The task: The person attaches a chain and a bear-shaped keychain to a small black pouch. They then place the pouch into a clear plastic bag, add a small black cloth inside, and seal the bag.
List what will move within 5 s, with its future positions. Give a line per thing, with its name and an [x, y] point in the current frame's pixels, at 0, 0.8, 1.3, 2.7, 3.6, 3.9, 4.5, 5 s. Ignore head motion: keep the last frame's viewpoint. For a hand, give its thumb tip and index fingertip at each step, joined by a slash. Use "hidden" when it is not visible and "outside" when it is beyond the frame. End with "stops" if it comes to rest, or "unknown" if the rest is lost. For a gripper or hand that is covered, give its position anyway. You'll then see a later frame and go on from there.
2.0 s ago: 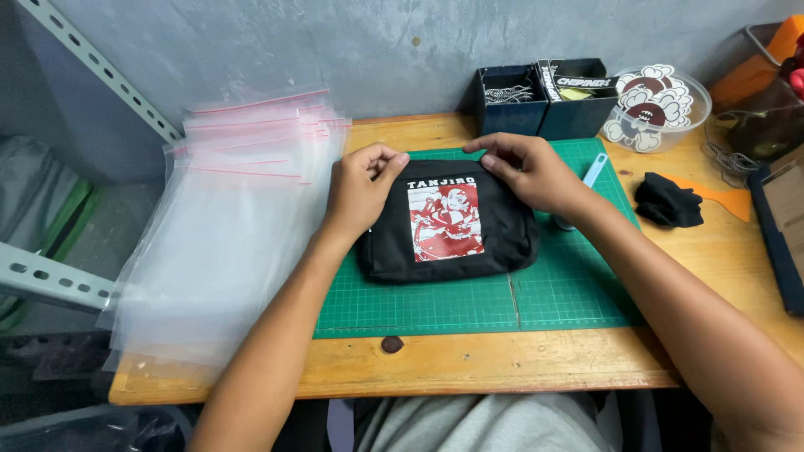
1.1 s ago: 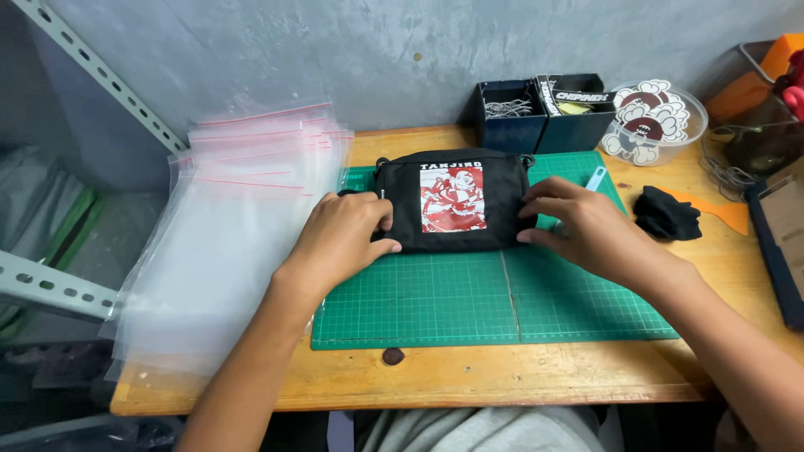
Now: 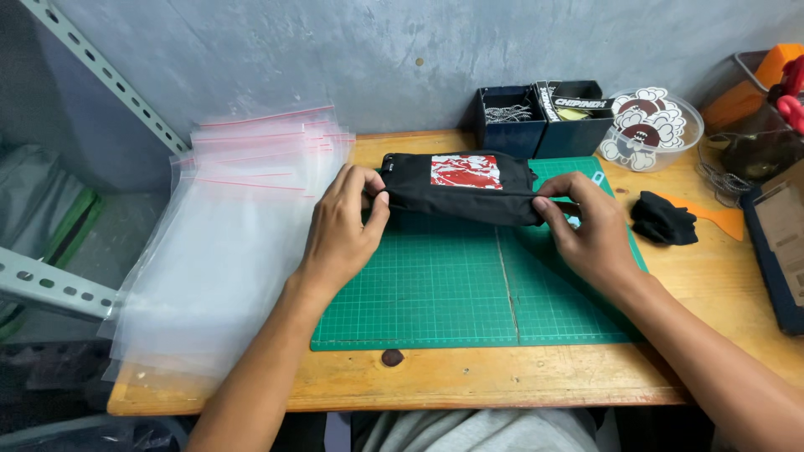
black pouch with red and white print: [460, 187] [457, 213] [464, 206] [442, 213] [449, 216] [451, 221] [442, 187] [440, 205]
left hand: [382, 195]/[377, 189] [400, 273]/[372, 250] [393, 253]/[381, 248] [359, 234]/[358, 238] [385, 252]/[361, 258] [376, 227]/[341, 258] [369, 226]/[354, 214] [386, 214]/[354, 217]
right hand: [542, 198]/[544, 196] [506, 245]/[528, 227] [389, 248]/[396, 237] [497, 264]/[508, 231] [519, 261]/[535, 247] [520, 202]/[538, 204] [516, 199]/[575, 127] [503, 216]/[518, 170]

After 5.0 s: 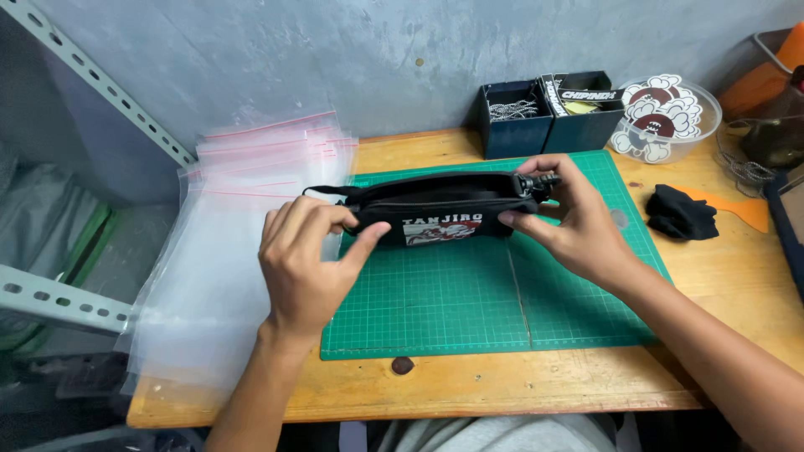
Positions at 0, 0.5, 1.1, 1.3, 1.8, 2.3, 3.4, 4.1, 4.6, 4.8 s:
black pouch with red and white print: [442, 211] [425, 226] [419, 222] [424, 213] [422, 197] [421, 189] [423, 223] [421, 232] stops
silver ball chain: hidden hidden hidden hidden hidden hidden [516, 153] [540, 212] [523, 209] [517, 209]
left hand: [387, 223]/[354, 228] [450, 199]/[442, 190] [439, 200]/[440, 181] [441, 190]/[446, 169] [502, 178]/[488, 147] [493, 155]/[494, 146] [502, 200]/[507, 189] [511, 220]/[512, 212] [497, 222]/[516, 224] [502, 227]/[513, 227]
right hand: [509, 219]/[522, 170] [490, 235]/[508, 198] [523, 102]/[521, 96] [508, 102]/[512, 96] [511, 120]/[515, 116] [531, 108]/[522, 122] [525, 167]/[523, 165] [529, 214]/[526, 194] [531, 213]/[522, 205] [526, 214]/[514, 203]

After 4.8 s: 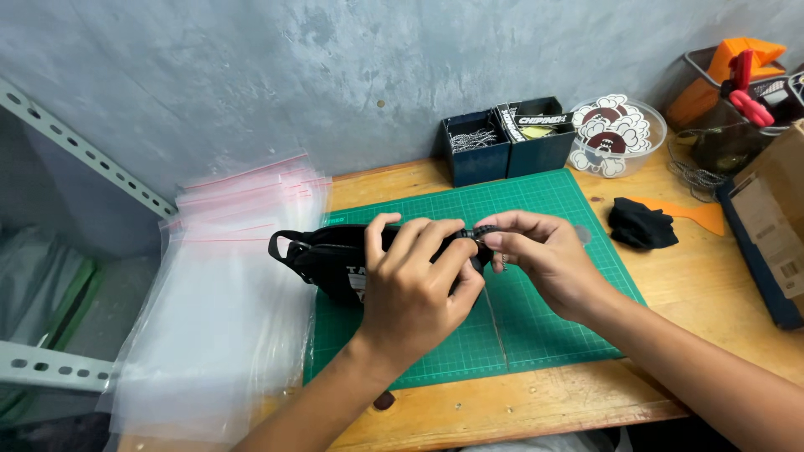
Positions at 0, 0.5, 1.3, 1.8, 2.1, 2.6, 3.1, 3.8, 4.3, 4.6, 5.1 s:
silver ball chain: [481, 235] [481, 244] [489, 248] [492, 207] [496, 218] [499, 262] [516, 283] [523, 292] [520, 297] [509, 297] [516, 293]
left hand: [460, 256]/[470, 256] [463, 254]/[466, 243] [464, 247]/[463, 254] [457, 237]/[455, 243] [461, 243]/[457, 247] [472, 265]/[469, 264] [467, 266]/[467, 267] [466, 277]/[464, 271] [470, 270]/[468, 268] stops
right hand: [489, 240]/[479, 229] [486, 250]/[475, 234] [477, 261]/[472, 236] [520, 218]/[496, 193] [508, 226]/[503, 208] [499, 245]/[484, 244] [487, 260]/[479, 255] [485, 264]/[479, 263] [492, 266]/[491, 267] [491, 267]/[496, 270] [489, 266]/[484, 267]

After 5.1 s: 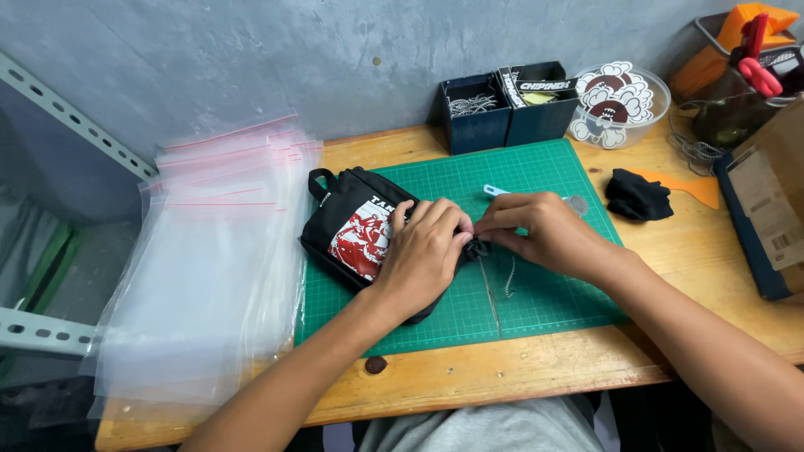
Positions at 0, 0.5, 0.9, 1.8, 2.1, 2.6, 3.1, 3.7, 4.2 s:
silver ball chain: [511, 264] [505, 267] [501, 268] [469, 232] [478, 232] [434, 244] [471, 237] stops
left hand: [469, 236]/[465, 235] [468, 235]/[464, 234] [466, 239]/[459, 241] [462, 207]/[459, 210] [471, 218]/[465, 224] [418, 177]/[426, 193] [542, 128]/[540, 133] [595, 109]/[607, 109] [624, 94]/[622, 94]
right hand: [486, 235]/[481, 236] [477, 239]/[480, 240] [478, 235]/[481, 241] [484, 227]/[479, 218] [476, 229]/[466, 224] [447, 249]/[426, 225] [597, 107]/[602, 113] [630, 115]/[638, 118] [662, 78]/[666, 74]

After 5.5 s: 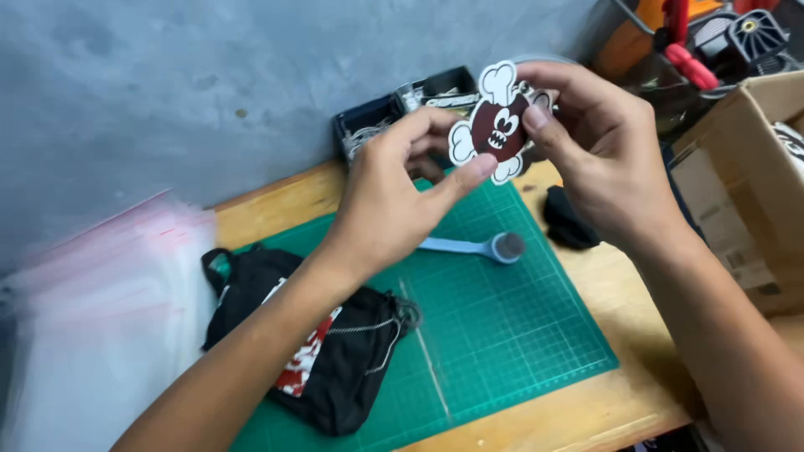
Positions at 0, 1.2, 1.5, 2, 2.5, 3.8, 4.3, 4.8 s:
silver ball chain: [392, 326] hidden hidden hidden hidden [353, 363] [348, 352] [361, 343]
brown and white bear-shaped keychain tag: [499, 127] [318, 382] [339, 396] [343, 390] [349, 400] [347, 429] [344, 426] [367, 414]
left hand: [491, 163]/[475, 133] [294, 362]/[312, 345] [323, 376]/[341, 346] [328, 369]/[339, 356] [341, 372]/[342, 370] [328, 367]/[325, 363] [335, 377]/[332, 357] [351, 381]/[335, 348]
right hand: [524, 111]/[509, 78] [368, 357]/[364, 353] [359, 359]/[356, 355] [360, 360]/[357, 358] [360, 354]/[351, 355] [352, 400]/[350, 398] [345, 376]/[340, 378] [357, 362]/[353, 360]

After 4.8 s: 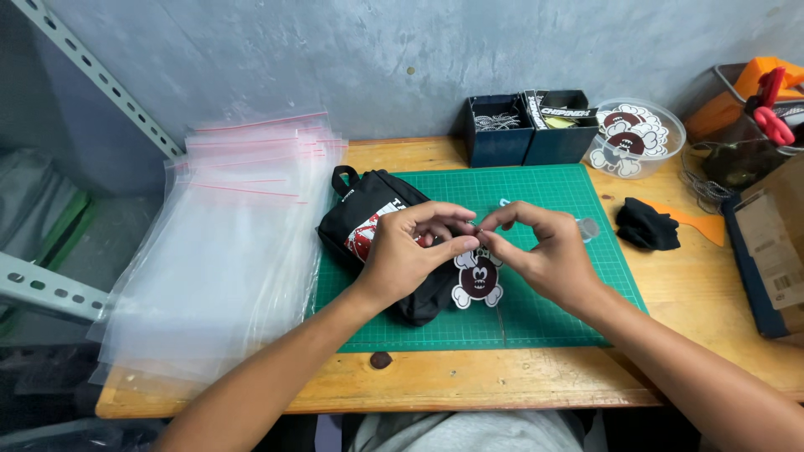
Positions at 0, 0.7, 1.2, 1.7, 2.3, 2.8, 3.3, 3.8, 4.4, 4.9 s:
silver ball chain: [477, 235] [475, 237] [467, 243] [476, 236] [481, 232] [479, 234] [478, 237] [475, 254] [476, 246] [469, 239]
brown and white bear-shaped keychain tag: [477, 276] [496, 274] [495, 274] [495, 271] [495, 267] [495, 267] [495, 269] [499, 271] [494, 272] [493, 268]
left hand: [477, 244]/[472, 217] [479, 249]/[481, 237] [471, 255]/[468, 249] [481, 246]/[481, 238] [476, 238]/[482, 240] [472, 239]/[477, 240] [474, 250]/[475, 227] [472, 257]/[465, 257] [471, 240]/[474, 249] [465, 234]/[470, 237]
right hand: [480, 237]/[480, 232] [479, 233]/[481, 232] [470, 246]/[464, 234] [483, 230]/[481, 224] [487, 233]/[485, 221] [491, 229]/[483, 226] [484, 228]/[487, 227] [475, 249]/[486, 250] [482, 247]/[486, 246] [476, 245]/[476, 239]

